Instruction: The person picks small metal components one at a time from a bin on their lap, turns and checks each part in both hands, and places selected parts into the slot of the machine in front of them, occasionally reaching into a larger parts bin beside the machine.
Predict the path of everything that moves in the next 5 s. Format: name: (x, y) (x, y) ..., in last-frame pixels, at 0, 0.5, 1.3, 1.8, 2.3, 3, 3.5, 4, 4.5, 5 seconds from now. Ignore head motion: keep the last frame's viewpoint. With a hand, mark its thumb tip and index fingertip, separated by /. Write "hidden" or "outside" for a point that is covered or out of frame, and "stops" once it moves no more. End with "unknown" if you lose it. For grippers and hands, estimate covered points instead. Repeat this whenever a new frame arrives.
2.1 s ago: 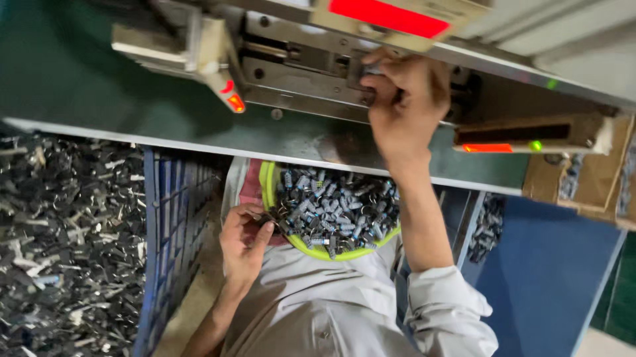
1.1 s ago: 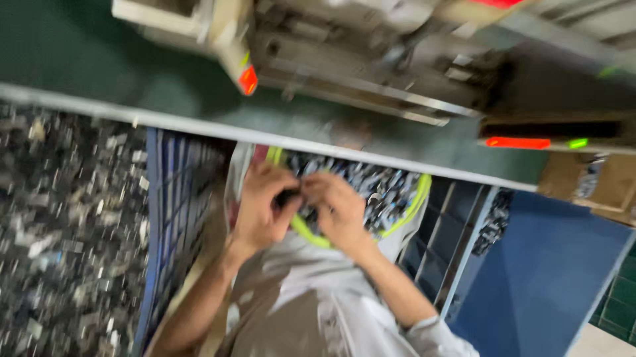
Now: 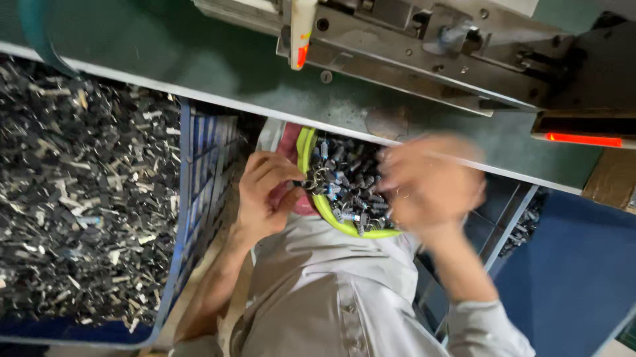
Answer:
bunch of black-headed keys: (306, 184) (319, 183) (302, 188) (304, 189) (315, 197) (299, 176) (296, 208) (319, 212) (321, 208) (294, 224)
small grey lock cylinder: hidden (326, 191) (437, 158) (441, 35) (452, 36) hidden hidden hidden hidden hidden
small grey lock cylinder: hidden hidden hidden hidden (332, 196) (418, 171) hidden hidden hidden hidden
small grey lock cylinder: hidden hidden hidden hidden hidden hidden hidden (333, 211) (330, 207) (420, 198)
left hand: (300, 190)/(300, 175) (315, 191)/(316, 186) (298, 198)/(302, 180) (313, 192)/(311, 183) (318, 200)/(317, 193) (288, 159)/(295, 157) (292, 209)/(289, 197) (322, 220)/(323, 210) (322, 207)/(323, 199) (313, 225)/(305, 219)
right hand: (391, 173)/(382, 174) (340, 190)/(340, 185) (440, 148)/(473, 157) (467, 36)/(464, 34) (337, 196)/(339, 188) (412, 166)/(442, 168) (461, 45)/(459, 56) (345, 212)/(345, 203) (340, 210)/(337, 198) (433, 186)/(463, 199)

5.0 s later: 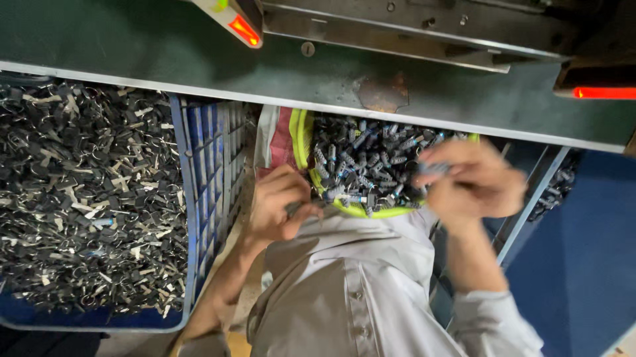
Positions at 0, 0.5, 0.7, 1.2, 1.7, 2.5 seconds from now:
bunch of black-headed keys: (298, 208) (305, 212) (308, 195) hidden hidden hidden
small grey lock cylinder: (432, 169) (431, 104) (430, 74) outside hidden hidden
small grey lock cylinder: hidden hidden hidden hidden (333, 175) outside
left hand: (317, 207)/(308, 202) (322, 225)/(315, 207) (322, 189)/(312, 179) (332, 184)/(319, 152) (326, 186)/(325, 171) (332, 212)/(326, 196)
right hand: (443, 155)/(477, 168) outside/(454, 2) (472, 19)/(457, 13) (329, 184)/(328, 156) (345, 189)/(338, 177) outside

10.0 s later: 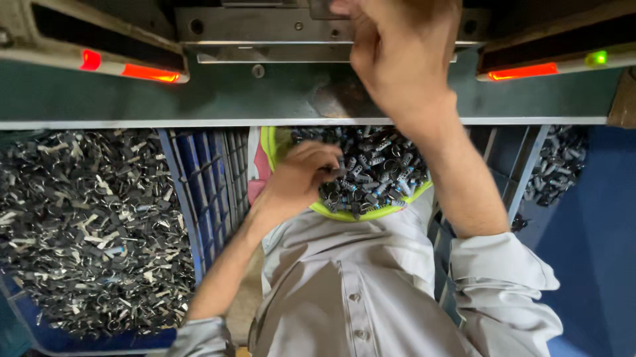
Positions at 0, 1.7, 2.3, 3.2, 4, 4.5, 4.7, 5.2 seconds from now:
small grey lock cylinder: hidden hidden (327, 170) outside hidden hidden hidden hidden
small grey lock cylinder: hidden hidden hidden (349, 180) outside outside outside hidden
small grey lock cylinder: hidden hidden hidden hidden (290, 165) (312, 173) (327, 167) (330, 162)
left hand: (318, 180)/(334, 167) (346, 185)/(339, 166) (331, 170)/(322, 145) (335, 182)/(329, 175) (263, 190)/(291, 189) (308, 186)/(295, 178) (315, 176)/(309, 163) (223, 258)/(239, 250)
right hand: outside/(348, 3) (369, 40)/(342, 5) (350, 177)/(338, 164) (353, 177)/(379, 157) outside (326, 163)/(326, 157) (341, 170)/(351, 160) (334, 159)/(350, 152)

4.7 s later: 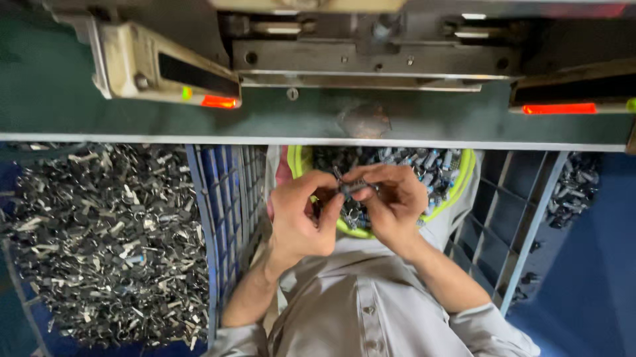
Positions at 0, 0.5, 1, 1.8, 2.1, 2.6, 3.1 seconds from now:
small grey lock cylinder: (353, 186) (358, 182) (351, 193) (373, 28) (374, 29) stops
small grey lock cylinder: hidden hidden hidden hidden hidden (363, 186) (394, 180)
left hand: (342, 194)/(337, 182) (258, 273)/(272, 266) (325, 227)/(321, 209) (375, 191)/(381, 182) (407, 171)/(406, 170) (368, 191)/(353, 180) (381, 195)/(376, 191)
right hand: (363, 188)/(374, 180) (362, 179)/(376, 173) (352, 189)/(377, 175) (396, 40)/(392, 27) (384, 55)/(367, 13) (376, 203)/(379, 188) (391, 182)/(407, 167)

